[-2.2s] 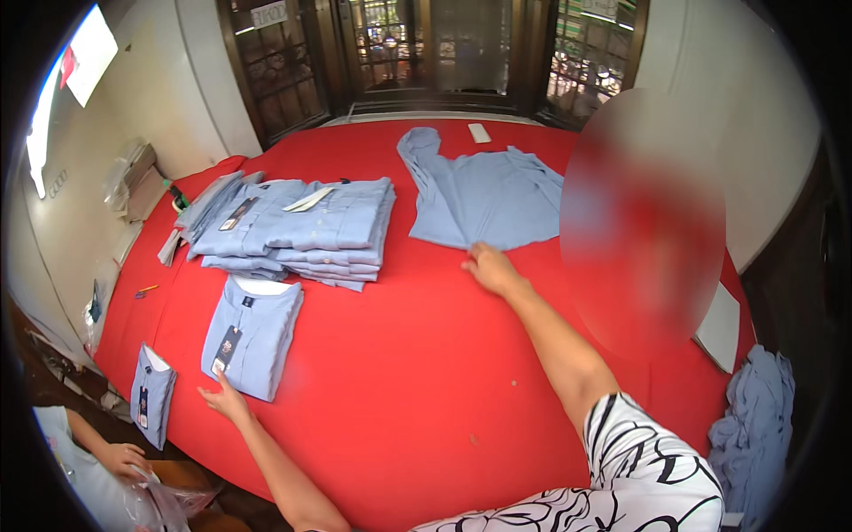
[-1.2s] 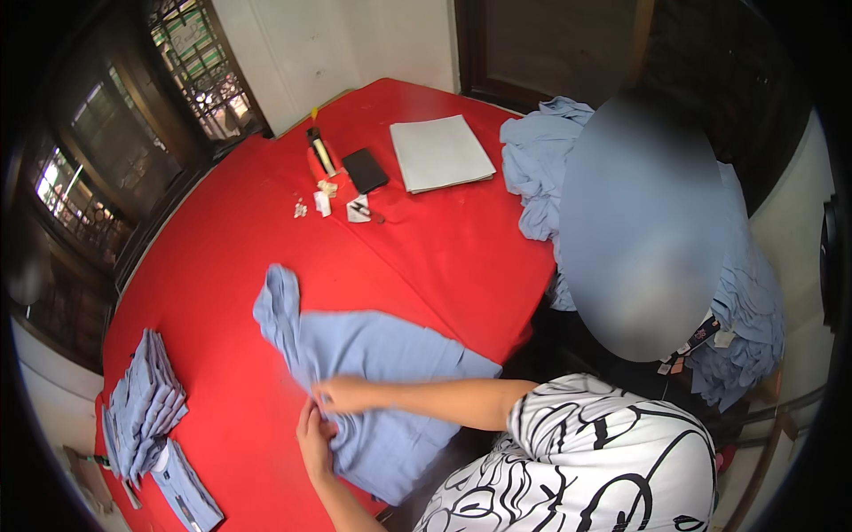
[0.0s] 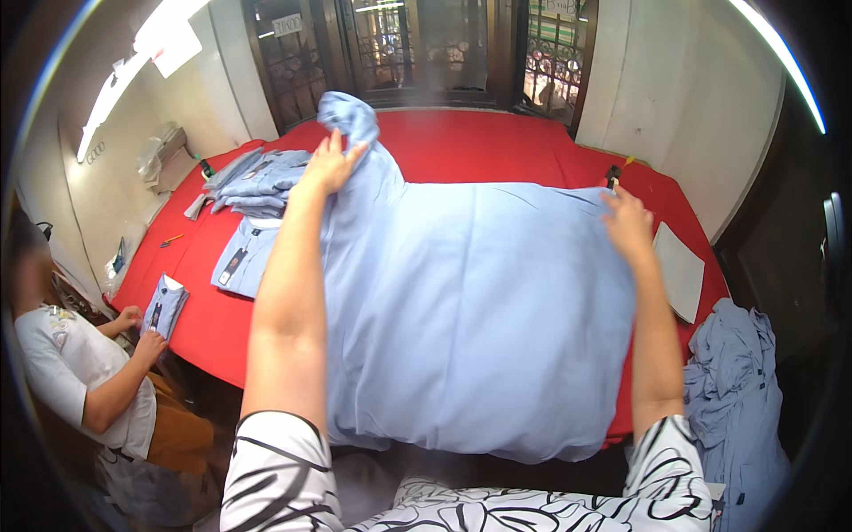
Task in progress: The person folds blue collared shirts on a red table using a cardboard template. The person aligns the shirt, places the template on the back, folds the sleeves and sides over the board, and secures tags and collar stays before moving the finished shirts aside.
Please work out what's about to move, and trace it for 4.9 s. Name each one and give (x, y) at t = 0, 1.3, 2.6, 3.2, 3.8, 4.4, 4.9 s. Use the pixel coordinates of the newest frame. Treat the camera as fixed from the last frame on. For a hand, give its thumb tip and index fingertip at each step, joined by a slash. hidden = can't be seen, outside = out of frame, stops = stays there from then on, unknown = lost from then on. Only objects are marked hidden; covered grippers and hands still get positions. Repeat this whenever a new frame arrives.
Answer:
light blue long-sleeved shirt: (473, 313) (461, 347) (451, 336) (445, 337) (459, 341) (466, 354) (473, 342)
left hand: (362, 144)/(334, 129) (369, 265)/(353, 248) (301, 321)/(299, 322) (289, 350)/(279, 359) (291, 377)/(284, 370) (311, 343)/(307, 326) (332, 324)/(326, 306)
right hand: (606, 215)/(605, 197) (533, 253)/(545, 236) (559, 328)/(570, 308) (588, 345)/(598, 330) (603, 440)/(617, 434) (599, 459)/(595, 469) (631, 449)/(625, 473)

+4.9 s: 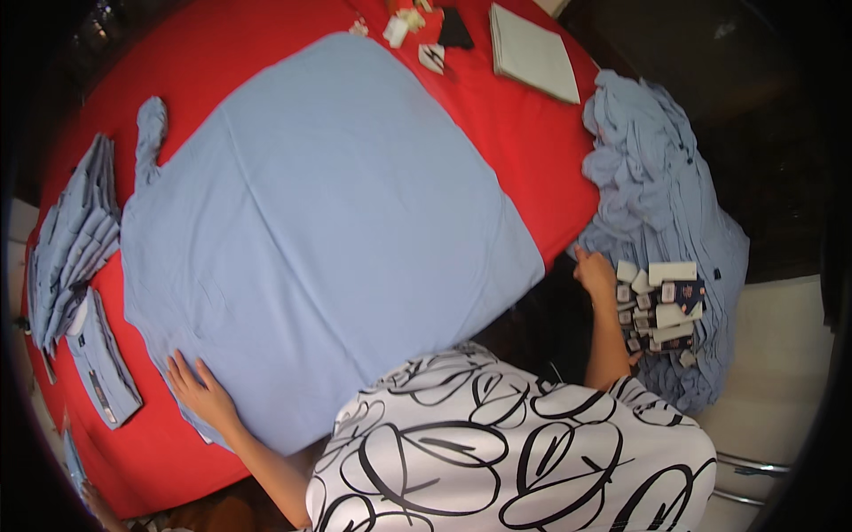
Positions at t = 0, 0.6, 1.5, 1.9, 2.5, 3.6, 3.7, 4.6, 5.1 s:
light blue long-sleeved shirt: (326, 239) (303, 245) (303, 245) (303, 245) (303, 245) (303, 245) (303, 245) (303, 245) (296, 255)
cardboard template sheet: (532, 53) (546, 52) (227, 165) (195, 333) (192, 332) (193, 344) (193, 344) (185, 339) (186, 341)
left hand: (196, 363)/(175, 351) (204, 360)/(181, 347) (201, 390)/(174, 371) (194, 400)/(180, 395) (196, 339)/(177, 338) (194, 342)/(176, 338) (194, 340)/(175, 338) (197, 370)/(176, 374) (206, 327)/(176, 329)
right hand: (569, 246)/(577, 269) (510, 58)/(536, 53) (465, 123)/(399, 103) (209, 243)/(189, 242) (198, 241)/(183, 246) (196, 260)/(182, 249) (196, 259)/(180, 248) (194, 261)/(178, 250) (182, 223)/(163, 206)

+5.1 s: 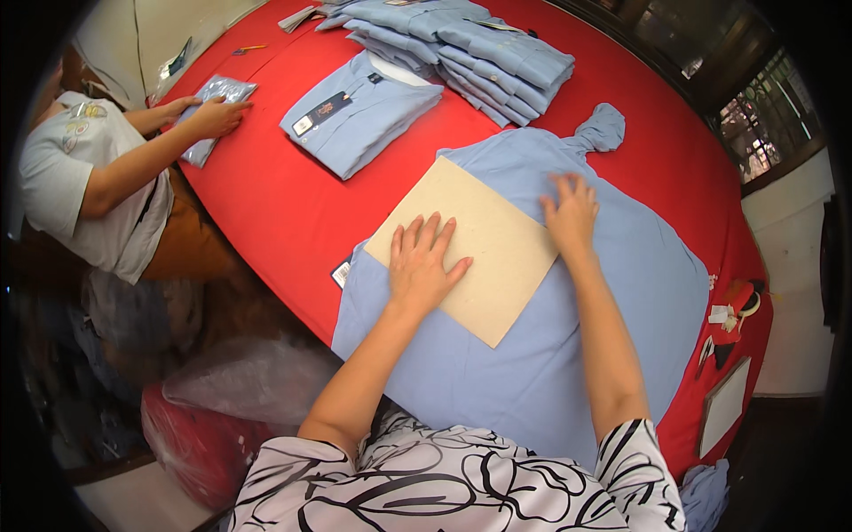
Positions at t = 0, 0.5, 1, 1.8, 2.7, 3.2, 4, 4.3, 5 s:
light blue long-sleeved shirt: (532, 313) (531, 325) (529, 341) (547, 359) (520, 344) (532, 361) (524, 345) (515, 343) (526, 341)
cardboard template sheet: (462, 250) (416, 208) (415, 210) (434, 201) (409, 235) (424, 214) (410, 237) stops
left hand: (467, 260)/(451, 222) (442, 258)/(438, 216) (425, 246)/(446, 214) (404, 225)/(420, 218) (410, 193)/(428, 167) (395, 278)/(428, 238) (393, 276)/(419, 228) (372, 270)/(358, 243) (384, 275)/(387, 260)
right hand: (544, 200)/(554, 174) (534, 177)/(531, 151) (569, 249)/(558, 214) (664, 413)/(674, 396) (651, 416)/(659, 405) (648, 438)/(652, 428) (607, 361)/(619, 340) (462, 311)/(473, 271) (448, 316)/(461, 276)

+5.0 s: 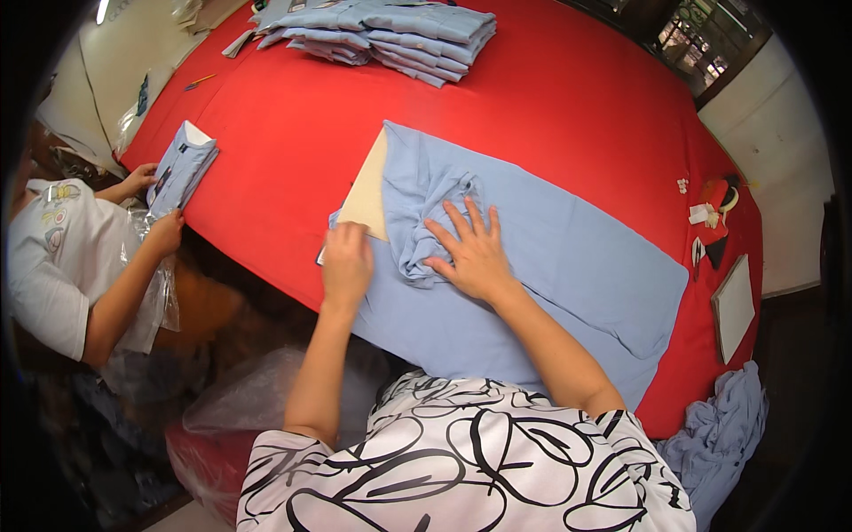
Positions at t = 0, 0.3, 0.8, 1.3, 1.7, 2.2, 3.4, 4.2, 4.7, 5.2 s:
light blue long-sleeved shirt: (506, 266) (503, 266) (518, 273) (518, 273) (518, 273) (542, 301) (513, 278) (511, 272) (515, 279) (519, 276)
left hand: (360, 240)/(360, 225) (386, 254)/(383, 229) (387, 255)/(383, 225) (388, 229)/(407, 198) (380, 234)/(397, 205) (371, 228)/(392, 203) (381, 231)/(397, 205) (393, 236)/(401, 210) (397, 234)/(398, 203) (395, 236)/(395, 204)
right hand: (427, 262)/(430, 222) (430, 263)/(433, 221) (433, 263)/(432, 223) (440, 264)/(441, 224) (651, 286)/(669, 274) (656, 352)/(666, 339) (565, 258)/(564, 242) (585, 306)/(586, 272) (583, 281)/(589, 258) (614, 282)/(610, 273)

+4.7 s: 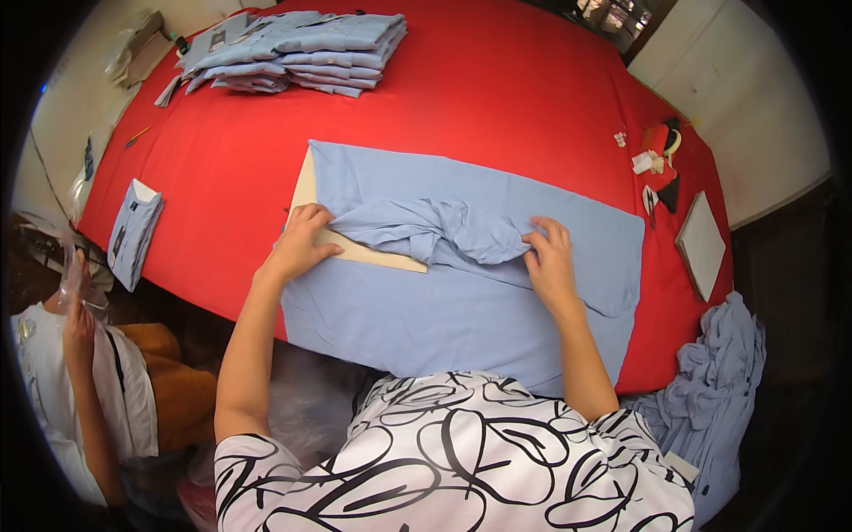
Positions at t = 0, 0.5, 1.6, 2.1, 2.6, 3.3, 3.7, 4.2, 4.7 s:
light blue long-sleeved shirt: (459, 266) (463, 262) (471, 273) (471, 276) (473, 276) (450, 251) (475, 237) (492, 236) (497, 232)
left hand: (336, 250)/(331, 219) (335, 252)/(329, 221) (334, 252)/(330, 206) (333, 250)/(329, 206) (333, 251)/(337, 211) (323, 207)/(324, 212) (324, 225)/(318, 209) (321, 192)/(319, 181) (308, 192)/(305, 184)
right hand: (529, 252)/(529, 228) (561, 245)/(557, 238) (533, 218)/(540, 199) (537, 202)/(541, 186) (502, 226)/(509, 198) (391, 286)/(386, 274) (523, 331)/(538, 314) (639, 240)/(640, 242) (645, 220)/(649, 220)

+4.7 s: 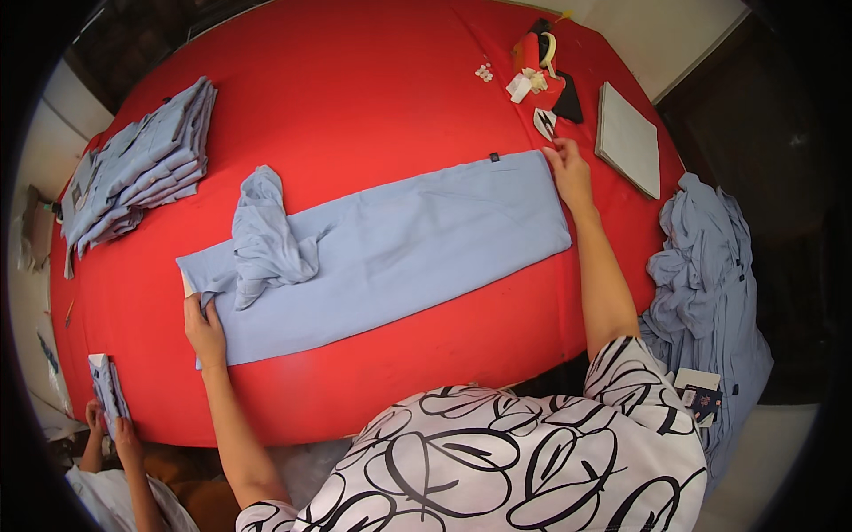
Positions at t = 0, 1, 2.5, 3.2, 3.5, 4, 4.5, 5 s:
light blue long-sleeved shirt: (386, 253) (356, 263) (338, 273) (351, 267) (356, 265) (372, 259) (380, 252) (313, 280)
left hand: (207, 300)/(201, 294) (216, 294)/(208, 288) (216, 300)/(212, 287) (210, 300)/(211, 295) (216, 292)/(211, 292) (279, 278)/(273, 260) (391, 286)/(374, 240) (358, 258)/(352, 225)
right hand: (554, 151)/(560, 148) (531, 200)/(543, 175) (406, 196)/(379, 176) (468, 273)/(440, 265) (363, 276)/(342, 254) (444, 268)/(453, 255) (542, 225)/(569, 208) (395, 262)/(399, 237)

